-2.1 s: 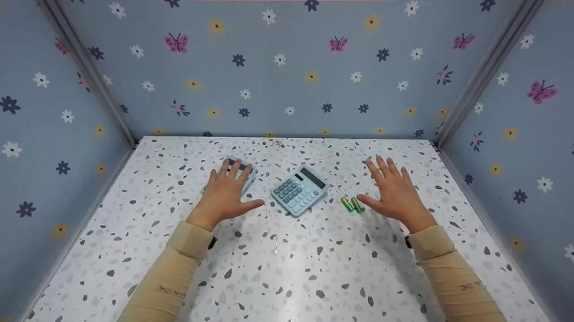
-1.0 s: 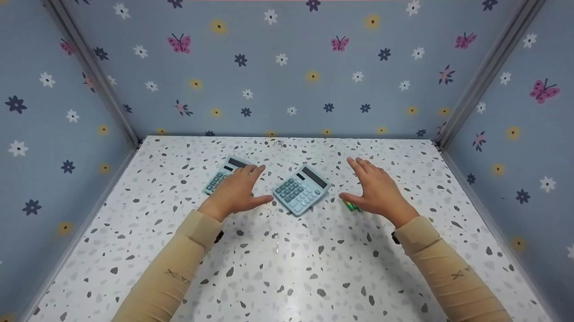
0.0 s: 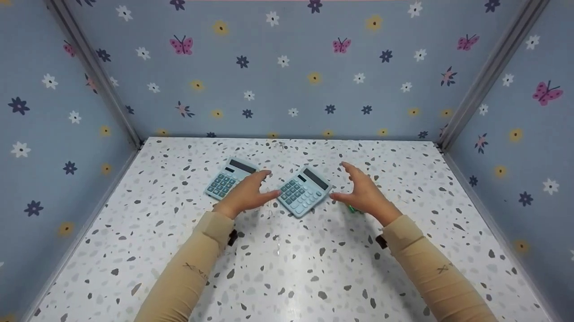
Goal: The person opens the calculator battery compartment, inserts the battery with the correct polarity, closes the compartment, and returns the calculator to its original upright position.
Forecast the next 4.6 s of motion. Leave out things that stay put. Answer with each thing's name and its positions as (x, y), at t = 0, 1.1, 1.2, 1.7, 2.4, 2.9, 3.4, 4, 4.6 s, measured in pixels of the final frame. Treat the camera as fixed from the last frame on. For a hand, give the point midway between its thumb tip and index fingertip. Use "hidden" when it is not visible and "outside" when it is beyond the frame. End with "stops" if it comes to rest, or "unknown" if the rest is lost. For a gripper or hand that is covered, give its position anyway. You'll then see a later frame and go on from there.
left hand: (269, 177) (270, 179) (270, 179) (271, 181) (277, 186) (277, 184) (278, 181) stops
right hand: (330, 174) (324, 175) (324, 176) (320, 180) (320, 182) (322, 180) (325, 175) (327, 175) (329, 178)

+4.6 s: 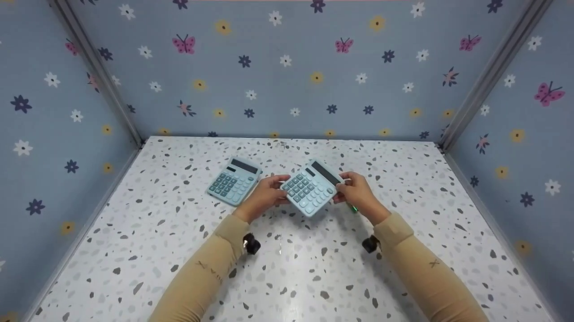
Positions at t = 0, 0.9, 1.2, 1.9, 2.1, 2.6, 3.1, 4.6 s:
light blue calculator: (312, 187) (309, 193) (308, 194) (306, 197) (306, 199) (306, 202) (301, 208) (303, 206)
left hand: (283, 181) (278, 185) (277, 185) (275, 186) (274, 187) (274, 190) (274, 192) (279, 184)
right hand: (331, 177) (328, 186) (328, 189) (324, 192) (322, 196) (321, 200) (314, 211) (317, 204)

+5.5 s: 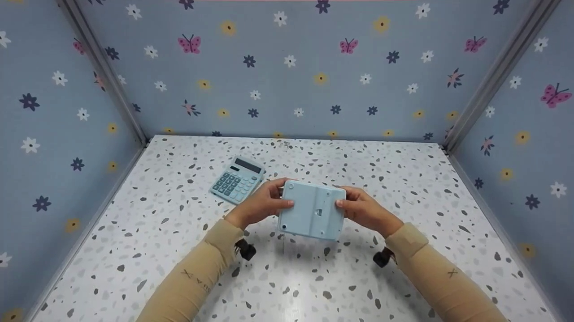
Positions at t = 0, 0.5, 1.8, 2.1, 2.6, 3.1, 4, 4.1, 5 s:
light blue calculator: (311, 210) (311, 210) (311, 197) stops
light blue battery cover: (327, 213) (327, 211) (327, 193) stops
left hand: (292, 192) (293, 189) (291, 179) stops
right hand: (324, 197) (325, 195) (321, 179) (319, 180) (316, 180) (318, 180) (317, 180) (316, 180) (316, 186)

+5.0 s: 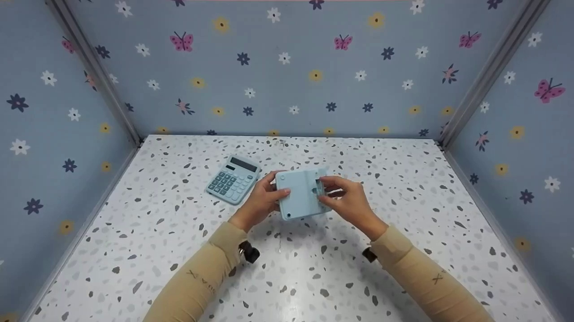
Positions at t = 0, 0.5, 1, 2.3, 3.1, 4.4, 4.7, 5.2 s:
light blue battery cover: (321, 189) (321, 189) (325, 187) (345, 179) (359, 181) (380, 190) (383, 194) (383, 198)
right hand: (312, 184) (313, 185) (317, 180) (338, 174) (353, 176) (373, 186) (376, 190) (378, 195)

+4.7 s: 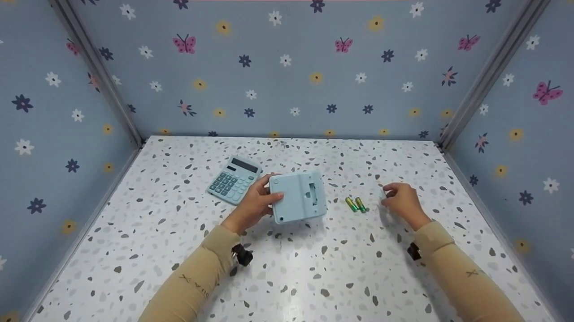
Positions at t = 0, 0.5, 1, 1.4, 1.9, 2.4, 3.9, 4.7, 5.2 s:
light blue battery cover: (383, 195) (383, 199) (385, 202) (385, 203) (386, 205) stops
right hand: (376, 191) (378, 196) (379, 199) (379, 199) (380, 196) (376, 191) (352, 195) stops

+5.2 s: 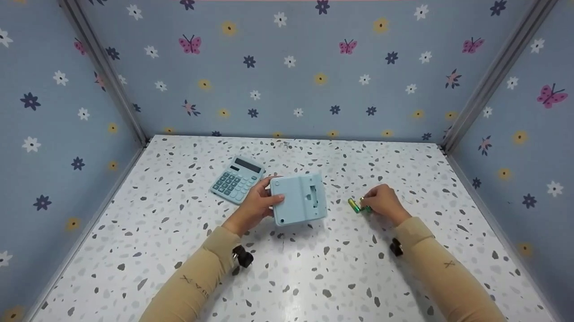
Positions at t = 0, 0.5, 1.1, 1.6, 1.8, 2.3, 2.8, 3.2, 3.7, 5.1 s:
green and yellow battery: (365, 204) (367, 198) (365, 193) (361, 192) (358, 191) (353, 190) (344, 192) (337, 193) (331, 195) (323, 198)
right hand: (355, 198) (358, 191) (356, 186) (353, 183) (351, 183) (346, 182) (337, 183) (330, 186) (325, 188) (317, 187)

